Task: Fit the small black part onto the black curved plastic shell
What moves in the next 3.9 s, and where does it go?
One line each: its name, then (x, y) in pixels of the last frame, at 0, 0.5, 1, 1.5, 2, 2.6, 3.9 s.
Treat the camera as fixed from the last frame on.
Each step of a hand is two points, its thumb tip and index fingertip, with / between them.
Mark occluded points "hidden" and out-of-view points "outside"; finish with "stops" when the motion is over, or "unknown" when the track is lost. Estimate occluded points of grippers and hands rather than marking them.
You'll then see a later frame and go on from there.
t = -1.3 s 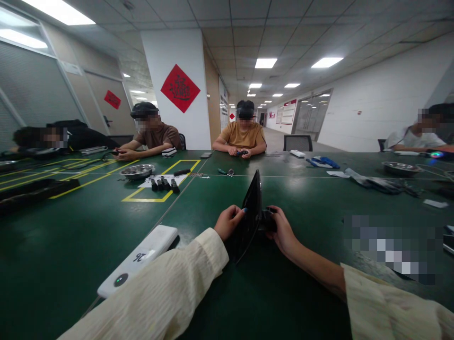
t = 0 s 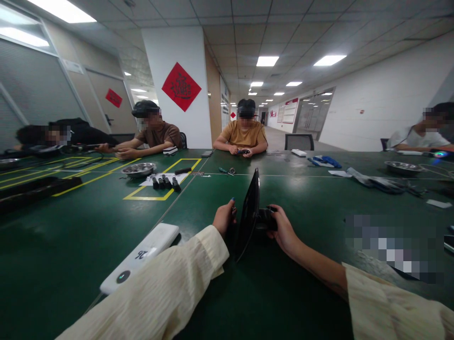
black curved plastic shell: (248, 214) (251, 216) (247, 218) (246, 219) (245, 221) (243, 222) (249, 220)
left hand: (235, 197)/(232, 213) (245, 203)/(240, 220) (243, 203)/(237, 220) (242, 203)/(237, 219) (240, 204)/(238, 221) (238, 204)/(240, 217) (244, 209)/(236, 227)
right hand: (271, 212)/(269, 207) (270, 214)/(267, 208) (268, 215)/(266, 208) (266, 215)/(263, 209) (265, 214)/(261, 207) (264, 216)/(258, 207) (269, 213)/(266, 209)

